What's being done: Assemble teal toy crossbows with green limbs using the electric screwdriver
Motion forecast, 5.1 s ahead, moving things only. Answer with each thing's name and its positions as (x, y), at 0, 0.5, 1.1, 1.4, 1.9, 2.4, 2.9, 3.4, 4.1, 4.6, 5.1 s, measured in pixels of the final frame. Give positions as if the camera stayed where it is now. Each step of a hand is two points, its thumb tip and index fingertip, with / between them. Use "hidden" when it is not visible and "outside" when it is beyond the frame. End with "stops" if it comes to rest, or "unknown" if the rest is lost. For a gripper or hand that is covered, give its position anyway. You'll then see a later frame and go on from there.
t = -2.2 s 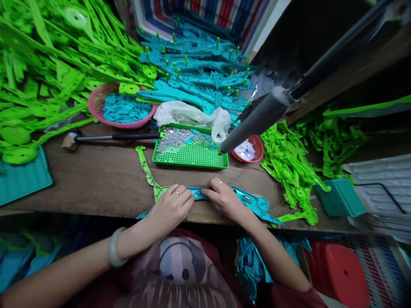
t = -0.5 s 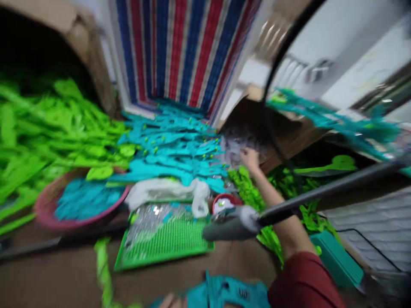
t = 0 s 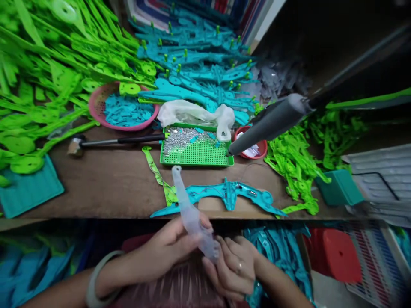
translucent plastic blade: (191, 216) (160, 200) (167, 208) (167, 204) (170, 206) (171, 206) (172, 202) (171, 199) (149, 179) (156, 184) (152, 184)
left hand: (200, 240)/(209, 226) (151, 221)/(165, 198) (156, 222)/(170, 198) (157, 219)/(169, 201) (160, 219)/(158, 222) (162, 218)/(159, 222) (163, 217)/(161, 218) (164, 216)/(162, 218) (161, 184)/(158, 185) (156, 175)/(153, 165) (191, 204)/(191, 194)
right hand: (199, 263)/(197, 257) (178, 195)/(179, 197) (179, 195)/(179, 199) (180, 192)/(180, 198) (178, 195)/(178, 197) (191, 197)/(186, 195) (186, 193)/(185, 195) (189, 194)/(187, 198) (190, 193)/(189, 200) (190, 194)/(189, 200) (205, 191)/(200, 190)

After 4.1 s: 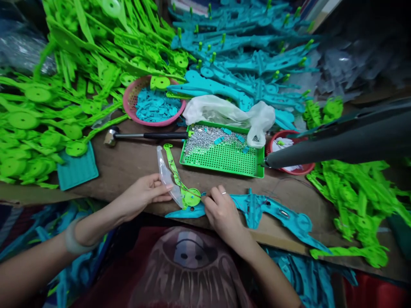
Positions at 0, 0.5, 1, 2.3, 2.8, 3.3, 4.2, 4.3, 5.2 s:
teal crossbow body: (247, 204) (249, 205) (242, 206) (211, 206) (202, 223) (202, 223) (202, 223) (202, 223) (203, 214)
green limb lower half: (177, 177) (177, 177) (177, 177) (177, 177) (177, 177) (177, 177) (177, 177) (177, 177) (173, 186)
translucent plastic blade: (167, 178) (173, 183) (169, 183) (169, 183) (169, 183) (169, 183) (169, 183) (169, 183) (168, 190)
green limb cover with round end: hidden hidden hidden hidden hidden (90, 117) (181, 180) (180, 179) (177, 185)
left hand: (177, 186)/(175, 184) (174, 174)/(173, 162) (206, 213)/(208, 201) (200, 222)/(201, 218) (86, 52)/(80, 41) (99, 140)/(92, 154) (182, 219)/(181, 206) (178, 219)/(183, 207) (181, 233)/(190, 216)
right hand: (206, 200)/(204, 206) (206, 200)/(204, 206) (224, 202)/(218, 199) unknown

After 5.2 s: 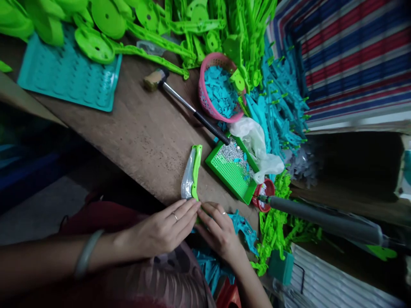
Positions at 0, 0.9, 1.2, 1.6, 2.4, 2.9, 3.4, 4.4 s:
teal crossbow body: (234, 222) (231, 221) (230, 220) (211, 219) (231, 212) stops
green limb lower half: (195, 178) (194, 172) (186, 181) (187, 187) (196, 174) stops
translucent plastic blade: (187, 178) (188, 177) (179, 183) (180, 187) (193, 170) stops
green limb cover with round end: (196, 178) (195, 170) (187, 181) (188, 187) (197, 174) stops
gray electric screwdriver: (324, 219) (324, 219) (324, 219) (324, 219) (324, 219) (324, 219) (324, 219) (291, 166)
left hand: (188, 228)/(199, 214) (184, 227)/(195, 218) (185, 236)/(193, 228) (188, 239)/(195, 224) (183, 205)/(201, 206) (187, 204)/(199, 205) (216, 208)/(224, 203) (196, 209)/(206, 208)
right hand: (199, 224)/(195, 210) (195, 186)/(193, 167) (191, 192)/(184, 177) (214, 129)/(194, 159) (291, 219)/(262, 239) (268, 205)/(240, 221) (321, 227)/(316, 218) (263, 156)/(268, 154)

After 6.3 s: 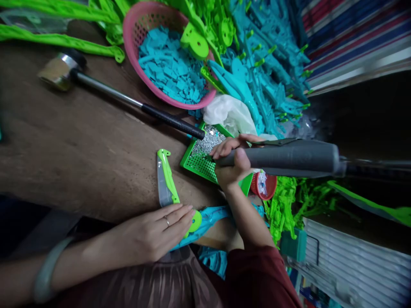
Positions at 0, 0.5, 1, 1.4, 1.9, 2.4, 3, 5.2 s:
gray electric screwdriver: (279, 157) (304, 172) (357, 203) (380, 214) (337, 252) outside outside hidden
left hand: (178, 236)/(193, 222) (175, 238)/(188, 232) (174, 227)/(189, 216) (174, 215)/(180, 193) (173, 212)/(178, 196) stops

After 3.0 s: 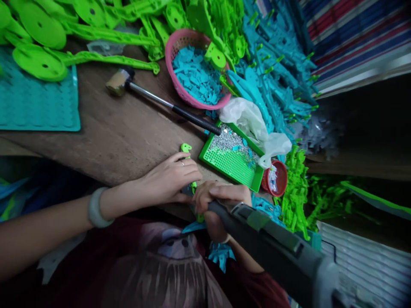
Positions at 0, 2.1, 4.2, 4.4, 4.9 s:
gray electric screwdriver: (273, 244) hidden (292, 150) (290, 150) (319, 155)
left hand: (194, 197)/(196, 185) (196, 197)/(196, 183) (199, 220)/(212, 211) (198, 220)/(213, 210) (200, 230)/(212, 215)

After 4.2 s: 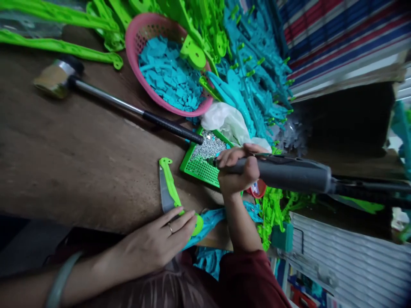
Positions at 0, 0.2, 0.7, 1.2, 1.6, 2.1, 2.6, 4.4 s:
teal crossbow body: (218, 216) (218, 216) (218, 216) (218, 216) (208, 217) (249, 260) (219, 223) (174, 186)
green limb lower half: (173, 193) (173, 193) (173, 193) (173, 193) (131, 174) (121, 170) stops
translucent plastic blade: (166, 194) (166, 194) (166, 194) (166, 194) (118, 169) (111, 176) stops
green limb cover with round end: (174, 193) (174, 193) (174, 193) (174, 193) (132, 173) (122, 169) stops
gray electric screwdriver: (279, 174) (278, 173) (310, 191) (244, 163) (367, 240) outside (295, 220) (290, 160)
left hand: (181, 240)/(196, 227) (180, 241)/(197, 226) (183, 251)/(196, 232) (185, 251)/(197, 234) (163, 267)/(183, 228) outside (239, 246)/(244, 232) (235, 249)/(247, 230)
right hand: (257, 161)/(253, 151) (245, 155)/(246, 148) (272, 168)/(268, 156) (148, 165)/(152, 148) (394, 248)/(354, 224) outside (329, 276)/(304, 241) (264, 258)/(263, 242)

